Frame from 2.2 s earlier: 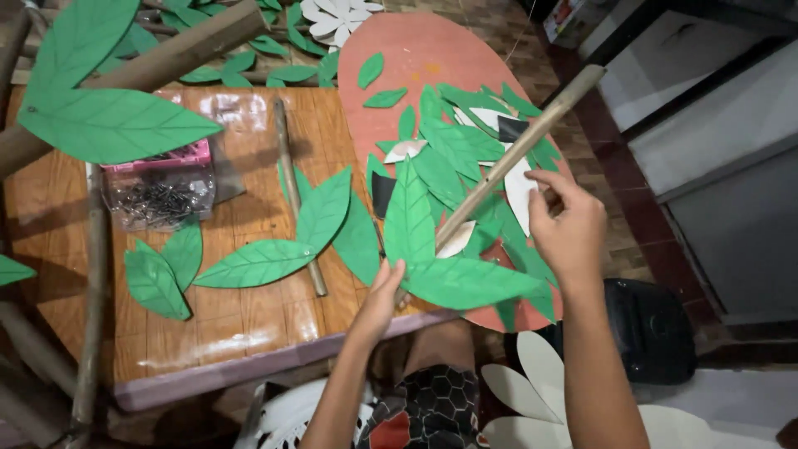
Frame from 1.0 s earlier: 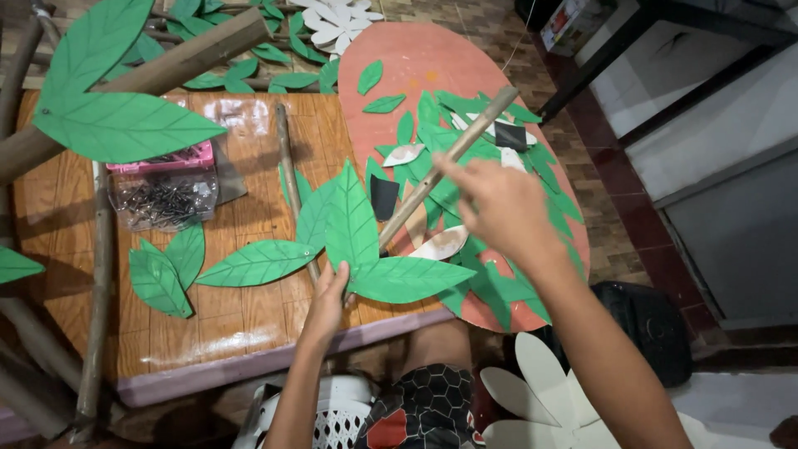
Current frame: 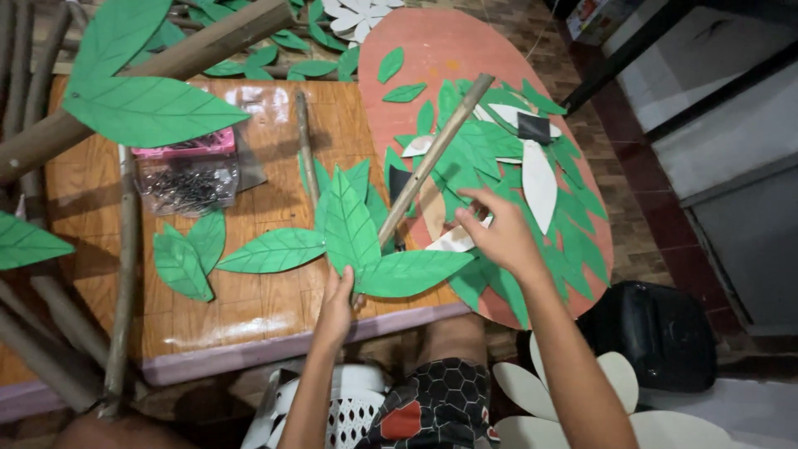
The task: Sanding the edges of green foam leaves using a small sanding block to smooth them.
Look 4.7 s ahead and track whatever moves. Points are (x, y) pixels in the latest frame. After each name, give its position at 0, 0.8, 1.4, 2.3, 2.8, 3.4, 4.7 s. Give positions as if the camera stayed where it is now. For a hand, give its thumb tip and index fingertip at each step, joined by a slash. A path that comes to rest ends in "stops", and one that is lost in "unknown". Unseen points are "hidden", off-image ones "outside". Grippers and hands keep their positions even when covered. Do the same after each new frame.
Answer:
wooden stick with two green leaves: (388, 229) (369, 217) (364, 212) (323, 243) (349, 255) (354, 262) (357, 261)
left hand: (348, 262)/(352, 249) (339, 260)/(326, 242) (333, 261)/(321, 245) (288, 299)/(274, 285) (300, 307)/(290, 287) (305, 307)/(296, 285) (309, 309)/(301, 284)
right hand: (459, 215)/(454, 194) (386, 284)/(363, 276) (386, 294)/(353, 282) (373, 279)/(388, 286) (356, 239)/(364, 232) (361, 231)/(366, 234) (389, 220)/(387, 201)

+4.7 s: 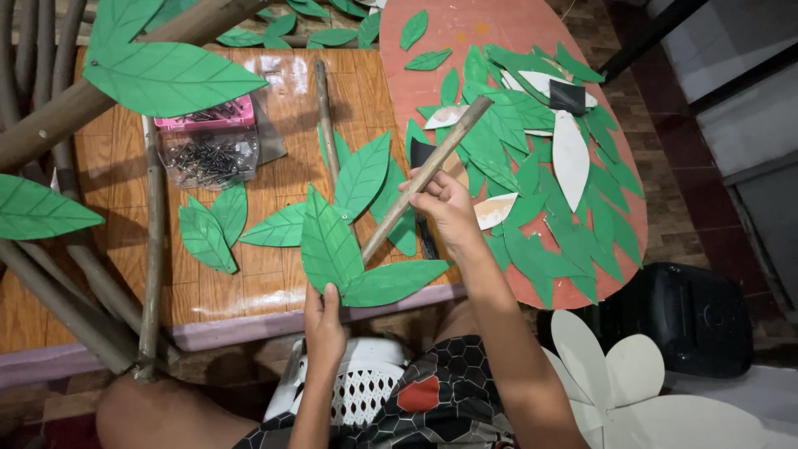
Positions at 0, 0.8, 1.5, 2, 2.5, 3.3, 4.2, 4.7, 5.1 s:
wooden stick with two green leaves: (378, 237) (374, 238) (344, 236) (308, 225) (272, 212) (269, 215) (209, 260) (238, 243) (249, 233)
left hand: (330, 283)/(322, 259) (325, 286)/(319, 261) (308, 288)/(303, 280) (302, 290)/(267, 300) (283, 283)/(254, 267) (273, 287)/(251, 275) (205, 344)/(191, 342) (245, 315)/(215, 301) (263, 314)/(236, 311)
right hand: (411, 195)/(410, 175) (403, 197)/(408, 170) (391, 254)/(400, 231) (462, 209)/(454, 204) (484, 181)/(512, 163) (540, 134)/(556, 119) (550, 164)/(588, 130) (517, 255)/(533, 230) (525, 166)/(537, 150)

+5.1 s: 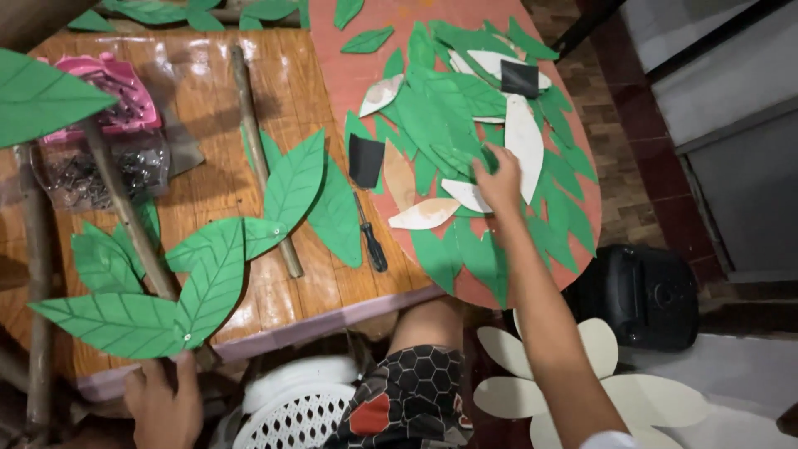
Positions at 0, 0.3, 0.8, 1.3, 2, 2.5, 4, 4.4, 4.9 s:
pair of green leaves joined by a screw: hidden hidden hidden (471, 96) (471, 96) (458, 92) (383, 324) (349, 319) (315, 311)
tan leaf cutout: (399, 176) (399, 176) (399, 176) (422, 179) (448, 183) (457, 187) stops
single green foam leaf: hidden hidden (471, 146) (423, 201) stops
large white-backed leaf pair: (439, 122) (433, 118) (392, 150) stops
left hand: (185, 355)/(156, 350) (173, 367)/(144, 348) (171, 362)/(145, 340) (163, 364)/(145, 339) (143, 380)/(142, 357) (158, 378)/(169, 374) (324, 302)/(402, 268) (238, 308)/(327, 270) (306, 320)/(289, 293)
right hand: (474, 161)/(486, 143) (450, 151)/(475, 124) (520, 139)/(532, 131) (541, 127)/(561, 151) (461, 164)/(466, 154) (460, 122)/(486, 73) (391, 247)/(372, 234) (401, 296)/(421, 278) (361, 282)/(362, 269)

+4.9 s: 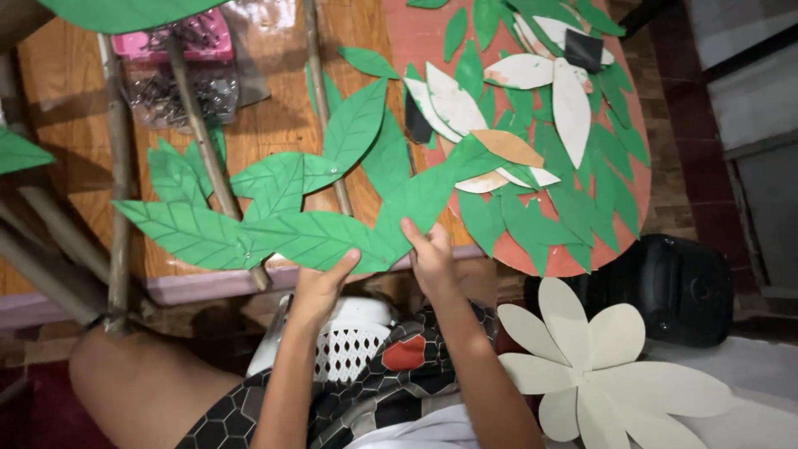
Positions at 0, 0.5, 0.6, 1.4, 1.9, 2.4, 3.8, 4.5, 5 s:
pair of green leaves joined by a screw: (368, 241) (355, 251) (355, 251) (363, 242) (350, 233) (366, 242) (298, 231) (326, 247) (354, 264)
black-handled screwdriver: (418, 180) (418, 180) (418, 180) (418, 180) (418, 180) (418, 180) (383, 274) (383, 281) (407, 290)
left hand: (353, 253)/(338, 228) (351, 265)/(336, 232) (351, 264)/(334, 232) (361, 266)/(336, 232) (352, 257)/(323, 227) (357, 263)/(336, 235) (316, 248)/(302, 243) (331, 261)/(327, 250) (353, 270)/(359, 273)
right hand: (407, 226)/(408, 216) (378, 238)/(380, 234) (377, 240)/(380, 235) (385, 236)/(387, 229) (360, 267)/(366, 243) (374, 271)/(381, 255) (401, 292)/(405, 289) (399, 294)/(398, 293) (405, 291)/(399, 285)

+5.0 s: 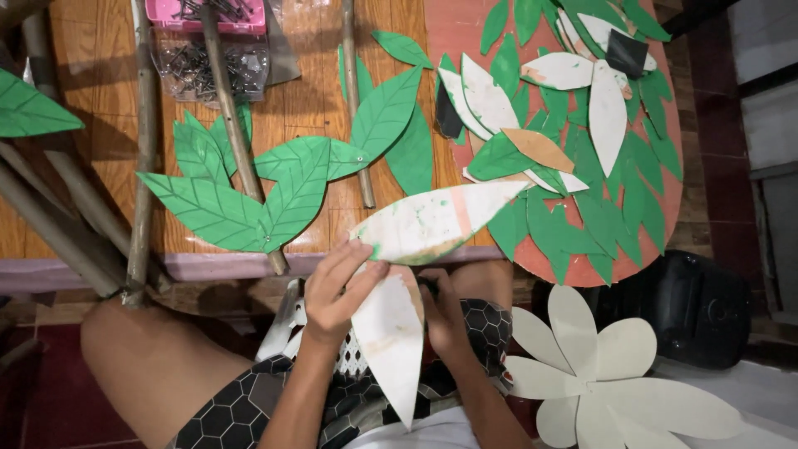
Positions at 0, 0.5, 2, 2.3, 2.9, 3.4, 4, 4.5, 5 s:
pair of green leaves joined by a screw: (393, 258) (347, 233) (369, 241) (381, 252) (394, 274) (392, 263) (311, 46) (302, 77) (302, 77)
black-handled screwdriver: (428, 286) (394, 279) (402, 293) (409, 297) (418, 293) (425, 291) (429, 256) (437, 240) (442, 214)
left hand: (381, 262)/(388, 266) (351, 241)/(349, 234) (356, 249)/(366, 238) (375, 269)/(372, 251) (388, 281)/(386, 269) (377, 267)/(381, 261) (322, 72)/(310, 81) (316, 213)/(298, 184) (315, 245)/(291, 206)
right hand: (425, 286)/(419, 280) (412, 296)/(413, 288) (418, 305)/(400, 308) (405, 311)/(411, 294) (409, 312)/(402, 284) (422, 293)/(433, 275) (424, 276)/(432, 254) (428, 256)/(438, 247) (437, 235)/(447, 218)

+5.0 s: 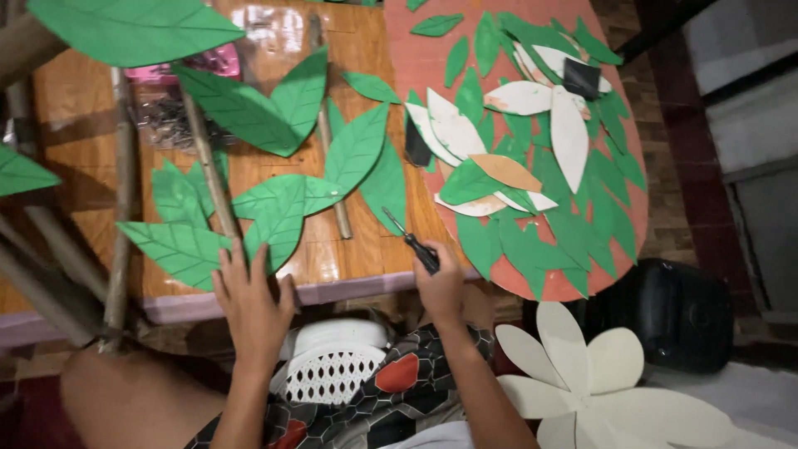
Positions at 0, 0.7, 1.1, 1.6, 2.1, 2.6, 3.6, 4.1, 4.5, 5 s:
tan leaf cutout: (506, 172) (506, 172) (506, 172) (506, 172) (506, 172) (506, 172) (483, 173) (478, 178) (481, 161) (552, 137)
left hand: (291, 280)/(264, 244) (348, 247)/(336, 245) (334, 232)/(330, 237) (334, 242)/(332, 229) (331, 240)/(331, 228) (333, 239)/(332, 233) stops
right hand: (413, 261)/(421, 245) (413, 254)/(415, 240) (412, 247)/(414, 235) (409, 240)/(415, 222) (465, 143)/(479, 146) (495, 128)/(502, 125) (482, 158)/(514, 142) (504, 156)/(502, 134) (473, 181)/(493, 131) (501, 195)/(516, 173)

